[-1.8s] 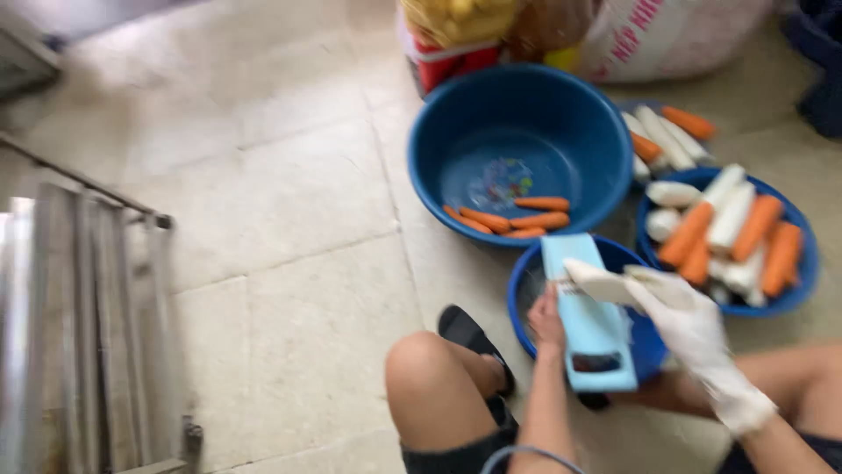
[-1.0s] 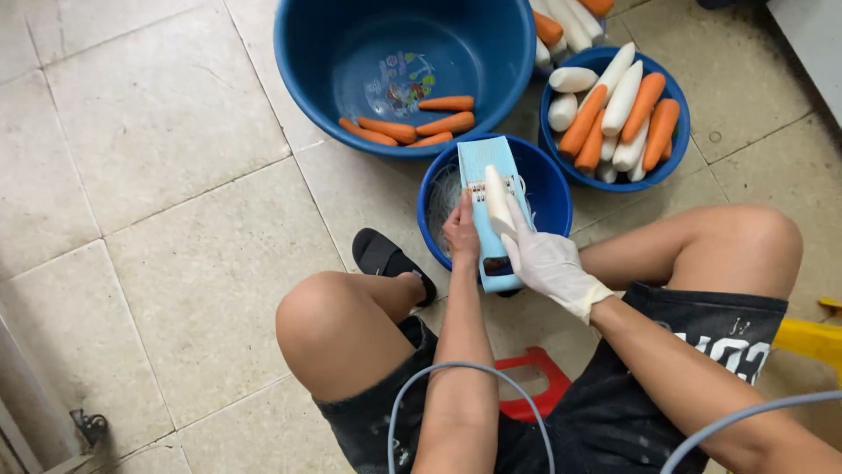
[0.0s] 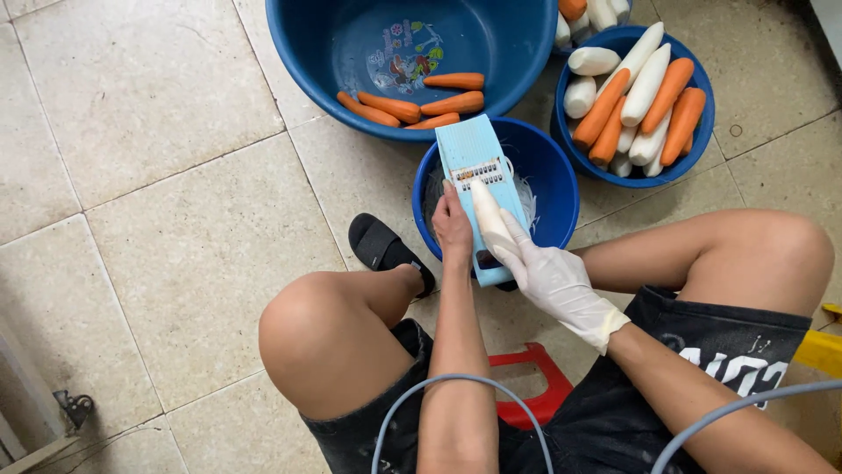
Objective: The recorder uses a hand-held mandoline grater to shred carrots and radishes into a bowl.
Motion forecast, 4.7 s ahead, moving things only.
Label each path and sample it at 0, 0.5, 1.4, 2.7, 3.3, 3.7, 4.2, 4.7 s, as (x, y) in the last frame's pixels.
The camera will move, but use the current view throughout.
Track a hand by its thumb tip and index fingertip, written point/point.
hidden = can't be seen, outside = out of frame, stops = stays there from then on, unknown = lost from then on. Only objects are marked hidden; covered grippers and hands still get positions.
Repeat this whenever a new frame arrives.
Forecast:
peeled white radish: (491, 220) (471, 137) (470, 140) (491, 234) (479, 165) (483, 224) (489, 224) (490, 217)
right hand: (504, 253)/(511, 207) (481, 176)/(486, 134) (478, 173)/(485, 132) (498, 241)/(500, 192) (484, 192)/(486, 147) (488, 239)/(489, 190) (494, 229)/(496, 185) (497, 230)/(496, 185)

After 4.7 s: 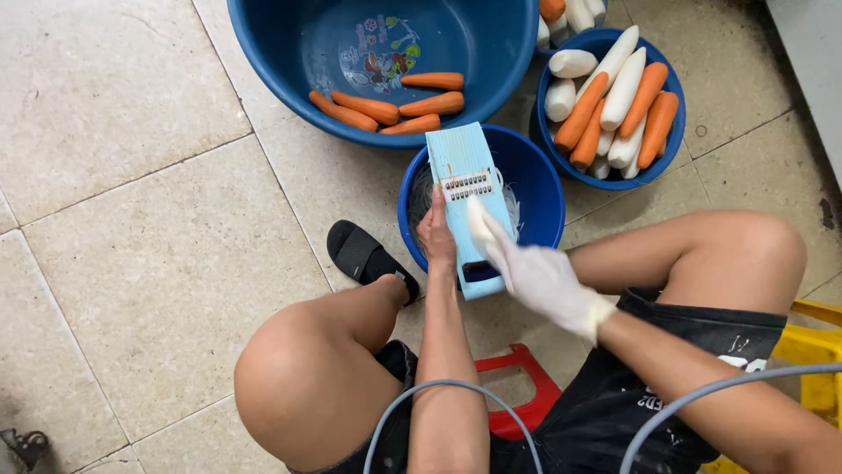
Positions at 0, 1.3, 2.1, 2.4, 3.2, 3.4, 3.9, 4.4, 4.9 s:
peeled white radish: (483, 230) (477, 173) (466, 185) (483, 204) (489, 241) (462, 132) (463, 130) (522, 172) (514, 241)
left hand: (437, 191)/(458, 197) (436, 188)/(457, 193) (438, 190)/(461, 199) (438, 190)/(461, 196) (439, 193)/(462, 198) (440, 191)/(461, 198) (440, 192)/(461, 198) (431, 192)/(466, 179) (422, 193)/(457, 164)
right hand: (490, 244)/(488, 197) (482, 187)/(473, 148) (466, 191)/(456, 160) (488, 221)/(480, 181) (492, 236)/(481, 214) (461, 136)/(455, 125) (460, 127)/(454, 121) (508, 160)/(502, 168) (507, 251)/(500, 244)

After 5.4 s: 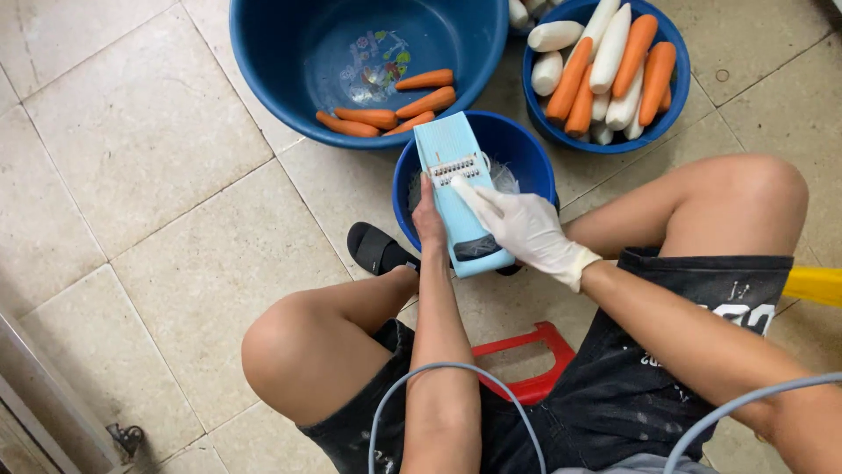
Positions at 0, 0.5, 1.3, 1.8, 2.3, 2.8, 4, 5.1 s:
peeled white radish: (471, 199) (459, 196) (441, 172) (447, 176) (450, 181) (443, 161) (457, 188) (448, 147)
right hand: (475, 202)/(462, 182) (463, 212)/(456, 188) (439, 170)/(430, 152) (445, 168)/(435, 150) (446, 171)/(439, 155) (440, 159)/(443, 141) (452, 183)/(463, 191) (444, 159)/(453, 159)

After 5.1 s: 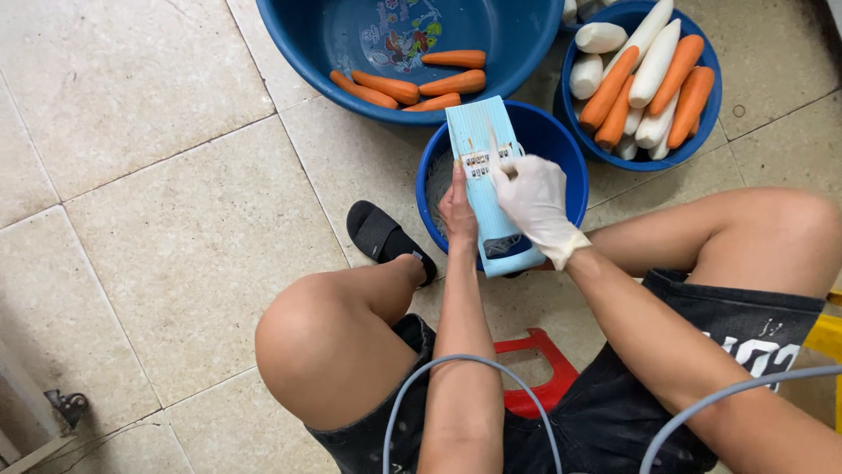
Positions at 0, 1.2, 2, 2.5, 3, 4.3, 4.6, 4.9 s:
peeled white radish: (493, 151) (481, 127) (481, 170) (477, 173) (451, 92) (482, 160) (481, 150) (491, 177)
right hand: (488, 163)/(495, 165) (481, 150)/(488, 154) (487, 188)/(488, 171) (481, 180)/(484, 177) (455, 105)/(461, 109) (480, 165)/(483, 168) (485, 154)/(490, 156) (490, 173)/(492, 174)

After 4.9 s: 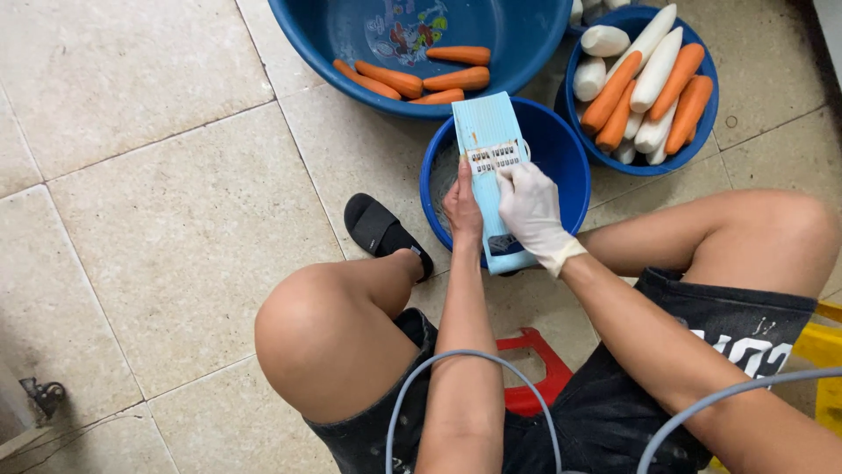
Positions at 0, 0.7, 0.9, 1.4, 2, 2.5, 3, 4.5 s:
peeled white radish: (497, 171) (489, 157) (500, 150) (479, 102) (473, 69) (501, 165) (550, 84) hidden
large peeled carrot: (676, 80) (676, 80) (676, 80) (676, 80) (676, 80) (676, 80) (676, 80) (735, 27)
right hand: (497, 167)/(499, 168) (502, 178)/(504, 168) (505, 168)/(511, 164) (485, 129)/(489, 135) (482, 97)/(486, 103) (502, 171)/(505, 171) (550, 113)/(542, 121) (691, 55)/(711, 41)

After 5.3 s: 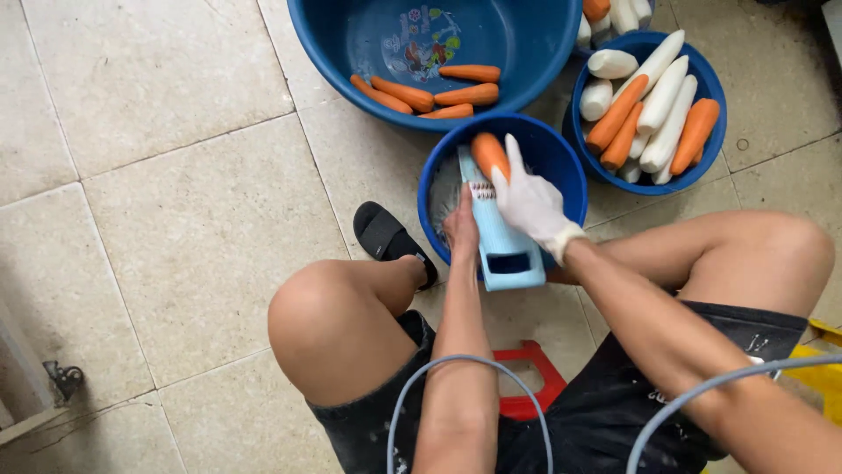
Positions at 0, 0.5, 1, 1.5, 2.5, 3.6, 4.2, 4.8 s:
light blue mandoline grater: (500, 217) (496, 202) (481, 209) (486, 198) stops
large peeled carrot: (493, 163) (553, 199) (539, 224) (500, 238) (490, 222) (451, 97) (480, 198) (486, 225)
left hand: (469, 187)/(486, 199) (467, 179)/(487, 195) (443, 185)/(459, 196) (443, 179)/(469, 178) (443, 177)/(471, 184) stops
right hand: (508, 180)/(532, 144) (561, 210)/(560, 191) (537, 242)/(543, 209) (502, 259)/(515, 209) (491, 236)/(501, 187) (459, 128)/(469, 85) (488, 213)/(494, 167) (491, 238)/(497, 192)

